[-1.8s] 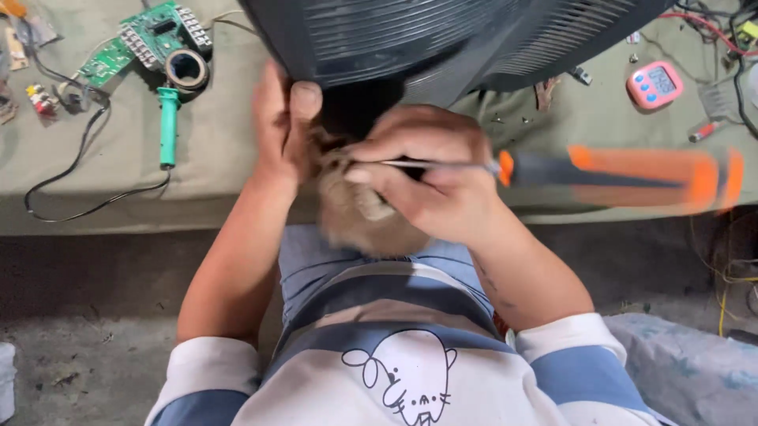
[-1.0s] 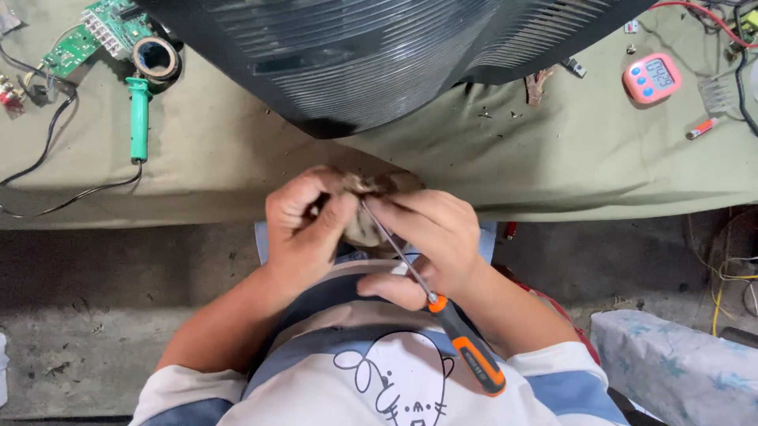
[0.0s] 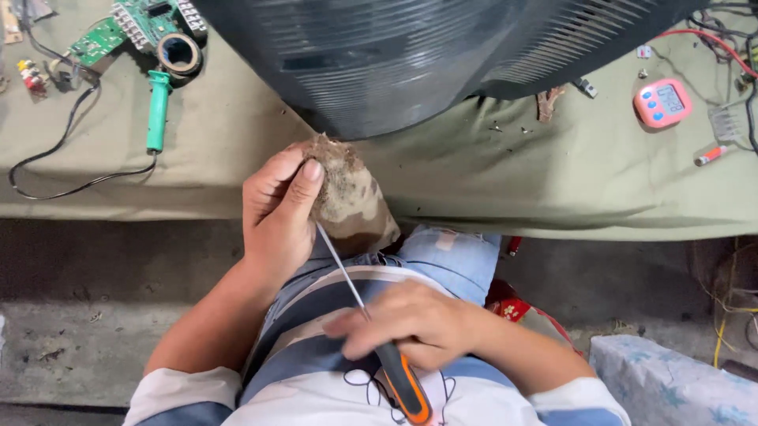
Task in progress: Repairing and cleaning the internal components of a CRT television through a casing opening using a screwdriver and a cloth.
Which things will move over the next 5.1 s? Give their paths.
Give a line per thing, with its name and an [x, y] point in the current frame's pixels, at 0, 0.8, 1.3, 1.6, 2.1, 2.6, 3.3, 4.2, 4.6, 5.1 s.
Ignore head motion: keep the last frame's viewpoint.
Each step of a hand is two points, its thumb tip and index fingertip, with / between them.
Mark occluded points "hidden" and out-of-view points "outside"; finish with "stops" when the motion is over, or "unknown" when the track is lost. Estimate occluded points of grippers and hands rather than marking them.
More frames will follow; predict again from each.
orange and black screwdriver: [372, 324] [414, 217] [425, 171] [414, 131] [457, 70] [478, 68] [454, 90] [492, 175] [511, 166] [510, 178]
dirty brown cloth: [349, 199] [327, 138] [322, 138] [332, 140] [339, 138] [341, 141] [323, 139] [312, 163] [303, 185] [380, 189]
black plastic CRT television back casing: [420, 53] [420, 53] [420, 53] [419, 0] outside outside [416, 1] [425, 23] stops
left hand: [315, 164]/[325, 169] [295, 100]/[290, 95] [293, 87]/[238, 62] [311, 84]/[260, 23] [298, 88]/[250, 28] [313, 97]/[258, 34] [291, 87]/[245, 25] [281, 130]/[269, 140] [249, 179]/[247, 182] [357, 202]/[354, 198]
right hand: [388, 350]/[348, 349] [432, 236]/[409, 190] [453, 182]/[416, 155] [461, 157]/[411, 127] [449, 58]/[386, 53] [495, 54]/[409, 63] [471, 69]/[385, 69] [486, 171]/[482, 157] [501, 161]/[498, 156] [408, 213]/[414, 205]

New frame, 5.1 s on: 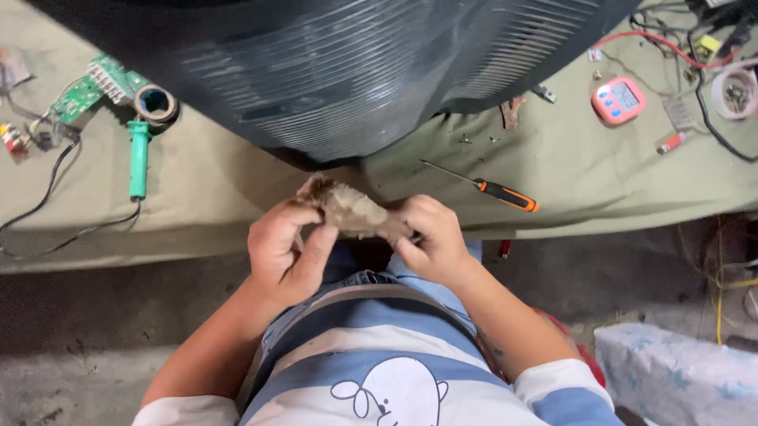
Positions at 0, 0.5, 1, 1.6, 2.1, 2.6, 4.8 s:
dirty brown cloth: [353, 211] [419, 209] [427, 220] [414, 209] [383, 222] hidden [335, 142]
black plastic CRT television back casing: [361, 65] [361, 65] [380, 37] [382, 33] [317, 26] [452, 85] [300, 40]
left hand: [329, 227]/[326, 223] [281, 180]/[227, 153] [350, 198]/[312, 175] [342, 194]/[311, 192] [324, 192]/[296, 171] [304, 214]/[302, 222] [280, 150]/[270, 104]
right hand: [384, 230]/[389, 222] [472, 206]/[461, 222] [463, 177]/[460, 177] [425, 189]/[428, 181] [396, 202]/[402, 195] [410, 195]/[418, 196] [334, 174]/[345, 121]

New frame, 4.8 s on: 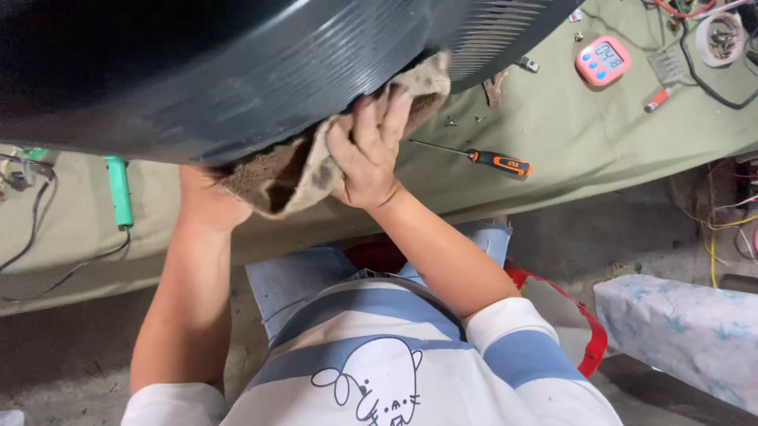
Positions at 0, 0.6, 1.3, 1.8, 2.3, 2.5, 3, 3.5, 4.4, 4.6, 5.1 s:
orange and black screwdriver: [471, 155] [471, 155] [471, 155] [486, 147] [466, 224] [444, 223] [413, 243] [459, 223] [438, 221] [435, 241] [424, 250]
dirty brown cloth: [326, 151] [411, 194] [361, 232] [320, 211] [326, 214] [331, 215] [335, 207] [340, 197] [335, 192] [332, 192] [327, 195]
black plastic CRT television back casing: [278, 65] [311, 103] [257, 21] [257, 21] [257, 21] [257, 21] [257, 21] [257, 21] [271, 5] outside outside
left hand: [271, 167]/[254, 122] [277, 148]/[250, 117] [360, 236]/[343, 212] [315, 222]/[293, 196] [317, 205]/[311, 185] [315, 199]/[309, 187] [322, 185]/[325, 190] [331, 175]/[334, 182] [304, 157]/[172, 124] [309, 144]/[196, 116] [311, 147]/[225, 123]
right hand: [329, 182]/[332, 130] [423, 198]/[428, 171] [404, 237]/[409, 202] [495, 181]/[511, 160] [500, 259]/[495, 225] [483, 269]/[476, 227] [477, 336]/[458, 264] [516, 269]/[517, 244] [498, 269]/[501, 268] [480, 310]/[479, 298] [374, 221]/[346, 200]

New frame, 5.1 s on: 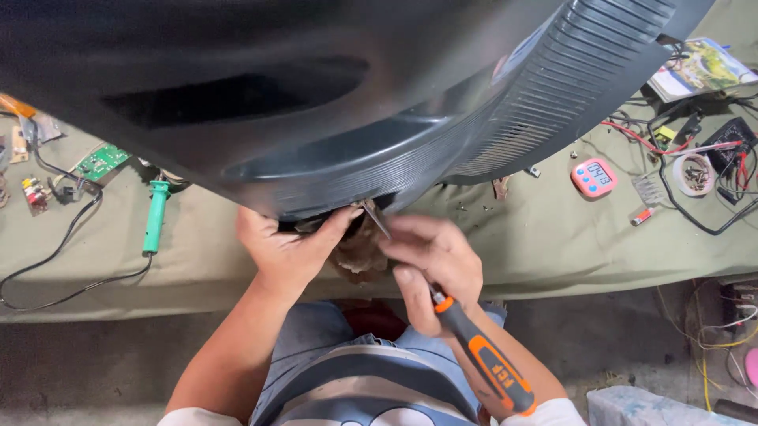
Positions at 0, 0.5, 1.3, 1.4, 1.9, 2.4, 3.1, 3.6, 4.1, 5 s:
orange and black screwdriver: [442, 302] [415, 318] [438, 287] [431, 297] [436, 288] [428, 317] [429, 299] [383, 357] [429, 313] [444, 301]
dirty brown cloth: [359, 246] [353, 249] [357, 255] [357, 255] [359, 256] [363, 248] [356, 253] [377, 236] [362, 250] [365, 248]
black plastic CRT television back casing: [355, 92] [352, 94] [358, 97] [355, 96] [364, 97] [367, 99] [353, 99] [373, 98] [359, 104] [361, 107]
left hand: [352, 205]/[293, 176] [350, 206]/[304, 184] [354, 202]/[301, 173] [352, 202]/[299, 173] [353, 205]/[302, 177] [353, 207]/[303, 179] [355, 204]/[303, 176] [352, 212]/[291, 175] [350, 212]/[249, 170] [352, 206]/[249, 188]
right hand: [404, 270]/[381, 251] [380, 264]/[366, 249] [404, 247]/[384, 239] [396, 251]/[377, 244] [399, 250]/[381, 243] [393, 275]/[378, 264] [395, 256]/[376, 246] [349, 286]/[338, 272] [387, 267]/[374, 256] [401, 260]/[391, 249]

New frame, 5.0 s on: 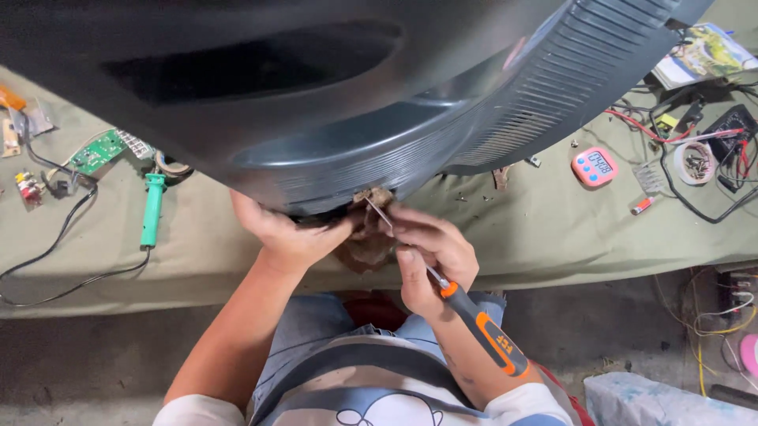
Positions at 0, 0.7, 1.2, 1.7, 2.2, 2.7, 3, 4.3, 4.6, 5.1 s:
orange and black screwdriver: [448, 289] [447, 295] [463, 320] [450, 328] [436, 330] [453, 325] [441, 337] [440, 345] [449, 349] [460, 333]
dirty brown cloth: [366, 237] [367, 239] [378, 260] [372, 271] [375, 278] [380, 273] [373, 269] [371, 278] [380, 275] [375, 272]
black plastic CRT television back casing: [361, 90] [370, 109] stops
left hand: [351, 194]/[246, 178] [391, 278]/[381, 250] [360, 248]/[364, 223] [359, 237]/[360, 226] [378, 242]/[385, 241] [390, 249]/[385, 252] [382, 244]/[378, 240] [378, 248]/[381, 245] [384, 255]/[383, 250] [329, 257]/[292, 221]
right hand: [404, 248]/[393, 238] [391, 255]/[392, 248] [401, 285]/[405, 276] [392, 283]/[403, 275] [389, 283]/[400, 276] [401, 277]/[406, 252] [391, 274]/[389, 254] [378, 283]/[385, 271] [379, 285]/[400, 277] [396, 256]/[403, 246]

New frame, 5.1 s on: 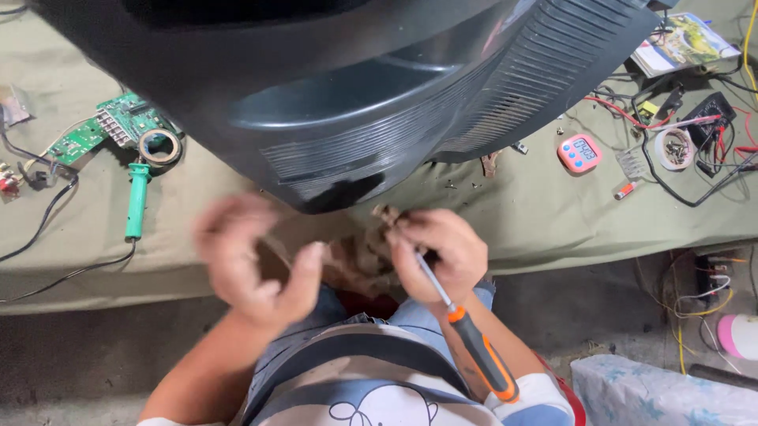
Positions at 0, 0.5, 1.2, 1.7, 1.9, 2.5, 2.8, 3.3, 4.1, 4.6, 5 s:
orange and black screwdriver: [454, 311] [430, 275] [413, 281] [431, 273] [422, 277] [444, 267] [464, 266] [426, 286] [430, 280] [412, 289] [423, 275]
dirty brown cloth: [370, 254] [355, 217] [346, 221] [355, 216] [345, 223] [369, 215] [373, 217] [351, 208] [353, 218] [342, 220] [352, 216]
black plastic CRT television back casing: [355, 83] [345, 68] [305, 78] [325, 77] [327, 78] [328, 76] [326, 77] [330, 78] [323, 83] stops
left hand: [323, 238]/[286, 202] [329, 183]/[314, 166] [337, 184]/[324, 169] [327, 189]/[311, 168] [324, 190]/[309, 169] [326, 184]/[309, 162] [323, 185]/[305, 161] [322, 187]/[299, 155] [324, 187]/[308, 162] [320, 189]/[307, 165] [326, 188]/[314, 167]
right hand: [390, 238]/[396, 228] [383, 196]/[385, 185] [357, 197]/[364, 197] [372, 190]/[378, 190] [354, 202]/[360, 196] [391, 181]/[393, 183] [396, 194]/[397, 193] [359, 208]/[363, 205] [365, 205]/[370, 201] [348, 214]/[350, 213] [367, 194]/[373, 194]

